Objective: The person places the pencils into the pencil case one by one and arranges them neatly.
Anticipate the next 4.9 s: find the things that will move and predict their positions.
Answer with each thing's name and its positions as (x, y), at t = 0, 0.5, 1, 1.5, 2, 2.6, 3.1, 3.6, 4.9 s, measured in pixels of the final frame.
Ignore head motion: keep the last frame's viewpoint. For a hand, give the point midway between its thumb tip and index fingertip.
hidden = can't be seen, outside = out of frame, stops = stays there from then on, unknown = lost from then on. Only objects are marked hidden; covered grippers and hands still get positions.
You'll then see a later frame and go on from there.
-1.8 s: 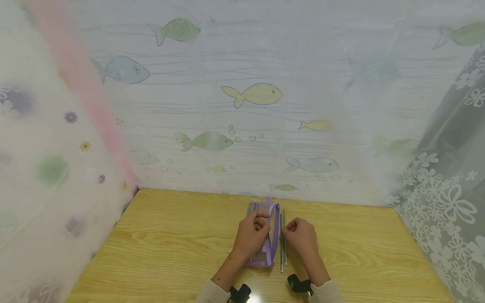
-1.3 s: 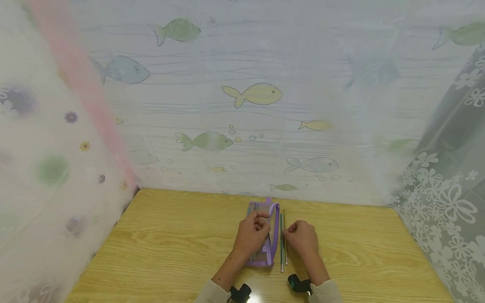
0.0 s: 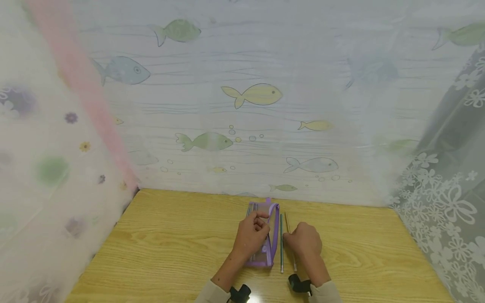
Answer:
yellow pencil: (290, 240) (284, 240) (280, 238) (276, 235) (274, 235) (272, 234) (271, 234) hidden hidden
right hand: (288, 239) (283, 237) (279, 235) (275, 232) (272, 230) (271, 228) (270, 228) (276, 227) (282, 241)

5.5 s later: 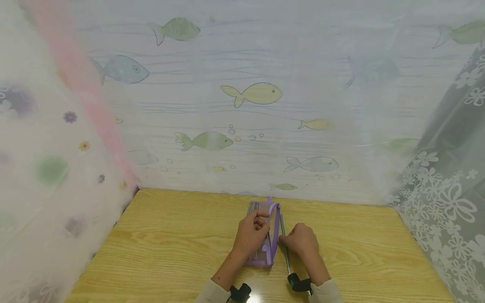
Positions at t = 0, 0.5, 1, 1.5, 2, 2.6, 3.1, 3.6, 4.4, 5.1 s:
green pencil: (286, 243) (286, 243) (285, 242) (284, 242) (281, 241) (275, 236) (273, 233) (272, 232) (270, 231) hidden
right hand: (284, 243) (284, 242) (284, 241) (282, 239) (280, 237) (276, 233) (273, 228) stops

